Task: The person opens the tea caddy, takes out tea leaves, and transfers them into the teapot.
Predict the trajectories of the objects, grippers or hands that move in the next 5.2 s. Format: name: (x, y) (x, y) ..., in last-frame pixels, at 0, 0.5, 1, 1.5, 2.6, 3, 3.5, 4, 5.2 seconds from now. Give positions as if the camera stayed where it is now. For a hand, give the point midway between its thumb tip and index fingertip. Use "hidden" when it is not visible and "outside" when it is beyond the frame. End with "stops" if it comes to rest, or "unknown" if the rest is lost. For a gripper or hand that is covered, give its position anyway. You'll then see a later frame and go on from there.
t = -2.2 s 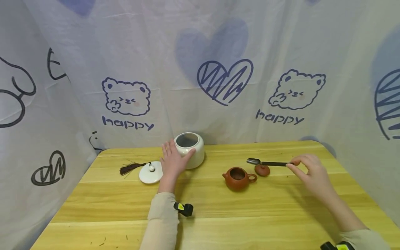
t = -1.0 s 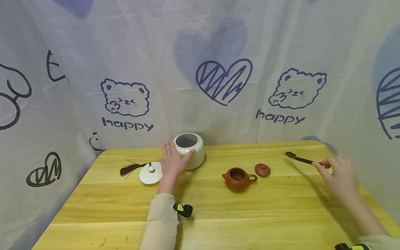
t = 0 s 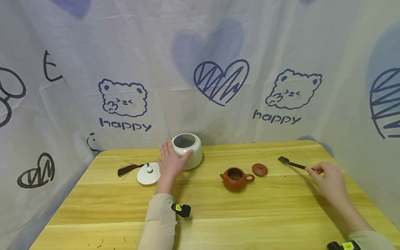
right hand: (302, 168) (302, 171) (300, 176) (298, 176) (304, 157) (301, 155) (291, 159) (272, 165) (259, 167)

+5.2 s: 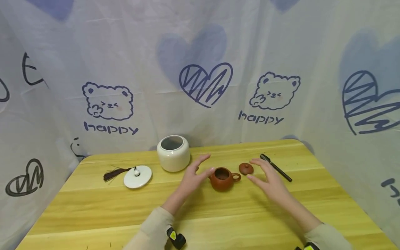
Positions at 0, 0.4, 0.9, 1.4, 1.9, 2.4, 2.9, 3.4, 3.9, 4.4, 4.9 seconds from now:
red clay teapot lid: (246, 169) (246, 169) (245, 169) (245, 168) (246, 168) (239, 164) (231, 167) (225, 171) (222, 171) stops
left hand: (211, 160) (215, 166) (217, 172) stops
right hand: (245, 166) (242, 155) (241, 157) (242, 162) (242, 163) (236, 159) (227, 162) (222, 165) (219, 165) stops

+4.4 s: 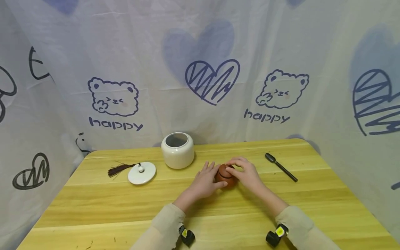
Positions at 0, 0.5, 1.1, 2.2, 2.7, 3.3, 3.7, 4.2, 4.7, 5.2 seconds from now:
right hand: (223, 164) (223, 166) (223, 167) (231, 150) (209, 142) (187, 138) (184, 139) (181, 141) stops

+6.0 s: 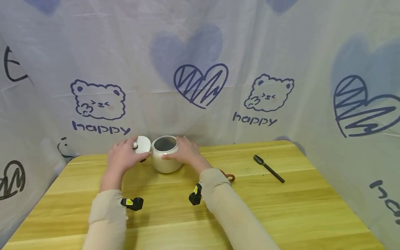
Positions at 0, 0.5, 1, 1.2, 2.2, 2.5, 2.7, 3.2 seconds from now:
white tea caddy lid with tassel: (138, 147) (156, 136) (166, 137) (167, 138) stops
left hand: (145, 143) (162, 134) (172, 135) (172, 137) (172, 139) (164, 141) (160, 141) (155, 144)
right hand: (169, 146) (169, 147) (168, 147) (169, 147) (169, 147) (169, 146) (174, 146) (189, 140)

